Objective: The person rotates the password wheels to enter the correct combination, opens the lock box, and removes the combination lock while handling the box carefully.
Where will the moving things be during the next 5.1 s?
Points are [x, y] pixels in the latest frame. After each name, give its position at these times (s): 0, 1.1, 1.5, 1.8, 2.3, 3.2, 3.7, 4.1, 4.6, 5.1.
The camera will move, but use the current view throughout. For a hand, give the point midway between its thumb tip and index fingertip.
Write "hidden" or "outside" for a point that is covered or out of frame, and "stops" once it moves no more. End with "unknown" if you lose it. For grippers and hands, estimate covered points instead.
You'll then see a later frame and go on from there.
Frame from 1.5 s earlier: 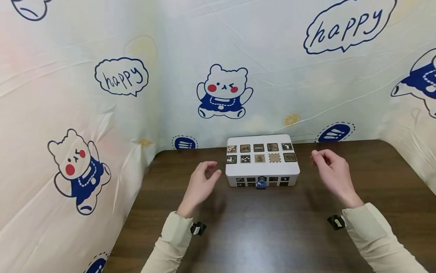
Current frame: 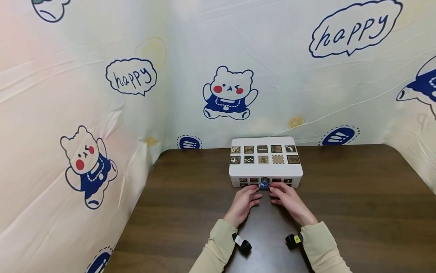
left hand: [249, 188] [258, 190] stops

